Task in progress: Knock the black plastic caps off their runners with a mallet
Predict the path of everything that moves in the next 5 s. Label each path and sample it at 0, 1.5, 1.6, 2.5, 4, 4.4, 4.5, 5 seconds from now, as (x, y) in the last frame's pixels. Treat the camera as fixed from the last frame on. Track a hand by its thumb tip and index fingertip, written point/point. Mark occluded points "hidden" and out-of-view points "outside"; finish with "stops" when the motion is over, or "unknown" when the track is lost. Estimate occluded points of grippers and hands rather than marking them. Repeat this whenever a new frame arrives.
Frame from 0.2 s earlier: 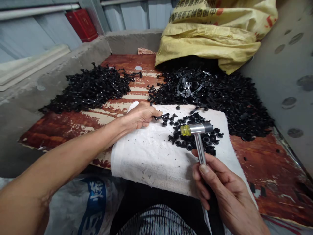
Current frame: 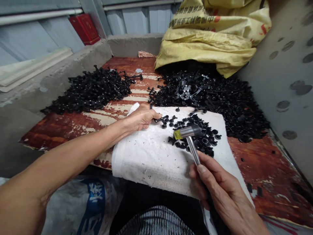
mallet with yellow and black tips: (197, 159) (193, 123) (195, 126) (215, 163) (187, 129) (190, 126) (189, 129) (187, 140)
black plastic runner with caps: (158, 119) (155, 120) (157, 123) (162, 135) (161, 133) (161, 133) (160, 135) (162, 144)
left hand: (164, 117)/(157, 115) (161, 115)/(156, 115) (160, 116)/(156, 117) (167, 127)/(161, 134) (165, 126)/(159, 131) (165, 126)/(160, 132) (165, 126)/(159, 132) (166, 135)/(159, 134)
right hand: (196, 162)/(187, 150) (186, 132)/(176, 114) unknown

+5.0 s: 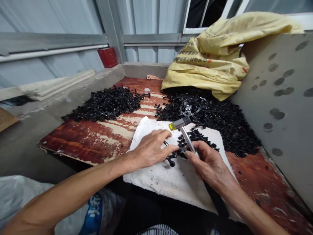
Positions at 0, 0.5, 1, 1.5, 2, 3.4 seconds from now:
mallet with yellow and black tips: (192, 149) (192, 156) (220, 177) (220, 177) (219, 178) (214, 174)
black plastic runner with caps: (171, 152) (174, 140) stops
left hand: (174, 144)/(168, 144) (173, 143)/(169, 151) (178, 137)/(170, 138) stops
right hand: (186, 149)/(186, 152) (188, 157)/(188, 160) (212, 176)/(210, 179) (212, 176)/(209, 179) (213, 178)/(207, 179) (212, 175)/(204, 169)

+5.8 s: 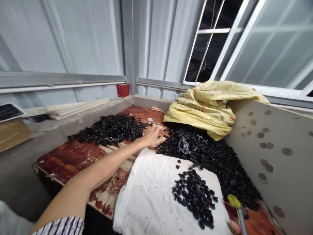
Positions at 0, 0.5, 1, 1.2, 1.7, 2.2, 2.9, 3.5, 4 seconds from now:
mallet with yellow and black tips: hidden hidden (241, 225) (244, 232) outside (243, 233) (243, 232) (244, 231) (246, 234)
handful of black plastic runners: hidden (171, 144) (177, 157) (171, 163) (169, 161) (169, 162) (172, 162) (168, 155) (162, 155)
left hand: (161, 138)/(159, 130) (172, 151)/(175, 141) (178, 160)/(183, 157) (174, 166)/(181, 160) (174, 168)/(181, 163) (176, 152)/(177, 152) (177, 161)/(179, 162) (178, 152)/(179, 150) (203, 202)/(201, 197)

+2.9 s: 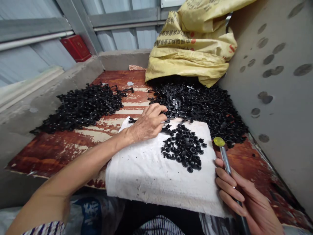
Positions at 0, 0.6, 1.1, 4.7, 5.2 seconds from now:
mallet with yellow and black tips: (228, 168) (230, 168) (231, 170) hidden (202, 181)
handful of black plastic runners: (159, 124) (154, 118) (147, 120) stops
small heap of black plastic caps: (184, 146) (184, 146) (190, 148) (176, 145) (176, 148)
left hand: (162, 123)/(164, 123) (161, 112)/(162, 110) (190, 153)/(190, 148) (154, 150)/(153, 132) (163, 177)/(166, 145)

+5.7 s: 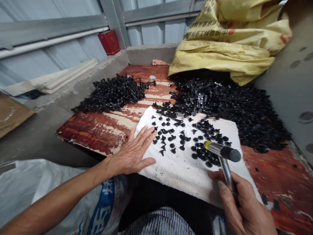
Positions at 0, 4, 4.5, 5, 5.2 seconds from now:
left hand: (155, 161)/(157, 133) (160, 127)/(157, 129) (157, 122)/(155, 127) (158, 133)/(160, 135) (158, 135)/(162, 137)

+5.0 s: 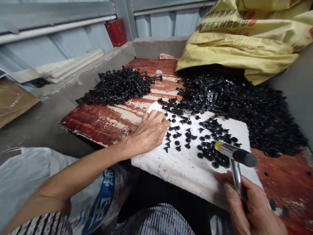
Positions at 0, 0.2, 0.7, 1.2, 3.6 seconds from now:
left hand: (162, 130)/(164, 132) (162, 131)/(166, 134) (167, 126)/(172, 128) (171, 124)/(172, 126) (176, 111)/(176, 113)

